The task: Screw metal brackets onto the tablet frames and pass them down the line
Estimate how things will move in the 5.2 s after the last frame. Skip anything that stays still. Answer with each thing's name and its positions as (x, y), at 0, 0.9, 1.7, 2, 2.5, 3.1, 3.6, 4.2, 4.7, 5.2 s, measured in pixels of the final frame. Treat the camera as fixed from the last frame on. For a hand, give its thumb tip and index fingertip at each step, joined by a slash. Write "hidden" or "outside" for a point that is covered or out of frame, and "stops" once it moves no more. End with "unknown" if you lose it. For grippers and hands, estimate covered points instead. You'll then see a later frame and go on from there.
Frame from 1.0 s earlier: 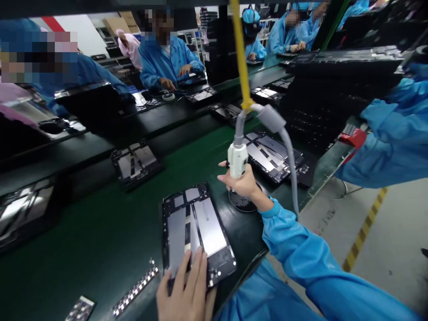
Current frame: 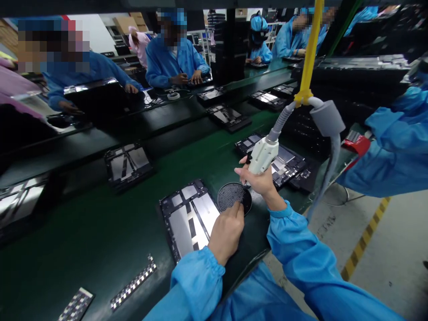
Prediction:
white electric screwdriver: (262, 156) (233, 157) (228, 167) (209, 176) (155, 194) (151, 199) (226, 167) (232, 162) (228, 160) (154, 205)
left hand: (233, 219)/(244, 205) (243, 212)/(252, 201) (157, 237)/(158, 235) (169, 226)/(170, 229) (174, 224)/(169, 222) (171, 223)/(170, 222) (176, 229)/(163, 217) (175, 231)/(162, 220) (175, 232)/(164, 219) (174, 232)/(166, 222)
right hand: (235, 168)/(240, 164) (215, 171)/(218, 166) (198, 187)/(203, 172) (176, 202)/(182, 185) (123, 229)/(130, 211) (126, 232)/(132, 219) (192, 190)/(200, 181) (212, 177)/(218, 171) (198, 180)/(205, 169) (120, 246)/(133, 221)

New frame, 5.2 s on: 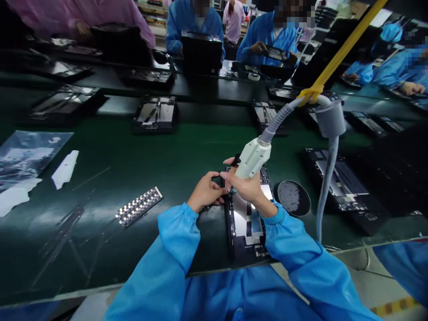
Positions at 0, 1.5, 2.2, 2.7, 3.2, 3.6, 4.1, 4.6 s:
white electric screwdriver: (253, 159) (324, 161) (312, 159) (343, 156) (273, 160) (259, 158) (253, 164) (251, 164)
left hand: (229, 189)/(222, 178) (207, 196)/(201, 197) (219, 202)/(215, 199) (229, 207)/(228, 210) (209, 193)/(210, 193) (204, 193)/(206, 189) (213, 211)/(224, 207) (217, 210)/(222, 204)
right hand: (217, 174)/(226, 162) (296, 160)/(300, 160) (290, 160)/(292, 159) (297, 156)/(300, 149) (242, 168)/(246, 162) (229, 169)/(231, 161) (226, 174)/(230, 170) (227, 174)/(230, 171)

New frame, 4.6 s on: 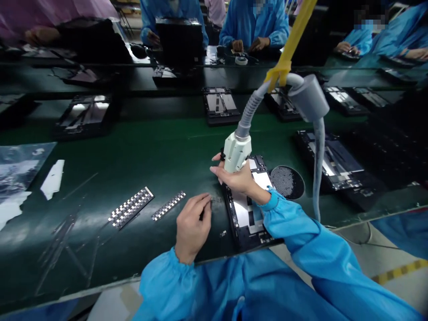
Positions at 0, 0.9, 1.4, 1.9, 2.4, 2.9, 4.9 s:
white electric screwdriver: (236, 152) (286, 132) (332, 184) (391, 251) (252, 159) (256, 159) (289, 150)
black tablet frame with silver panels: (249, 205) (249, 205) (251, 199) (230, 174) (150, 107) (27, 113) (27, 113)
left hand: (207, 203)/(212, 196) (247, 234)/(247, 223) (258, 245)/(260, 219) (199, 202)/(212, 181) (144, 127)/(146, 116) (216, 238)/(211, 202) (124, 193)/(116, 217)
right hand: (211, 166)/(215, 162) (234, 159)/(234, 142) unknown

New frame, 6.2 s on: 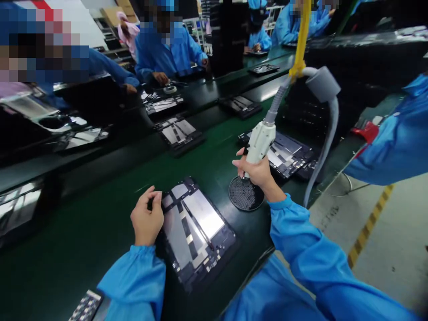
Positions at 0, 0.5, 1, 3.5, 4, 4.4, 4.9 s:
white electric screwdriver: (260, 143) (241, 146) (239, 149) (235, 169) (233, 157) (231, 160) (176, 191)
narrow strip of metal brackets: outside outside outside hidden hidden hidden (136, 288)
left hand: (157, 196)/(158, 194) (164, 203)/(164, 200) (142, 233)/(139, 225) unknown
right hand: (230, 162)/(235, 156) (220, 162)/(224, 156) (219, 165)/(222, 159) (192, 201)/(202, 187) (213, 173)/(216, 166) (213, 173)/(216, 165) (149, 227)/(150, 209)

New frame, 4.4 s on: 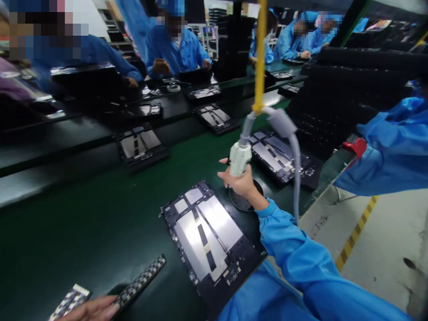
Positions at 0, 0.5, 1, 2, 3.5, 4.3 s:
white electric screwdriver: (239, 160) (188, 183) (183, 184) (161, 206) (196, 209) (226, 182)
black tablet frame with silver panels: hidden hidden hidden hidden (107, 160) (158, 231)
narrow strip of metal brackets: hidden (137, 277) (125, 286) (116, 293) (122, 281) (122, 281)
right hand: (222, 171)/(224, 163) (158, 216)/(160, 199) (148, 219)/(151, 203) (130, 239)/(139, 230) (183, 228)/(181, 215) (202, 202)/(203, 188)

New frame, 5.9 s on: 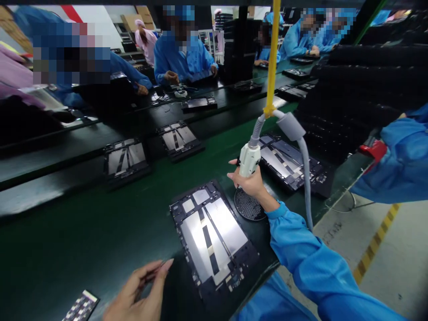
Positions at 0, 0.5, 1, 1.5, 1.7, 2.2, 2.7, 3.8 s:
white electric screwdriver: (249, 160) (239, 186) (171, 205) (170, 208) (170, 214) (152, 219) (145, 221) (247, 162)
right hand: (229, 173)/(232, 166) (195, 217)/(197, 192) (138, 245)/(142, 219) (141, 244)/(144, 224) (141, 248)/(147, 237) (145, 245)/(154, 234) (140, 249)/(153, 236) (227, 173)/(230, 168)

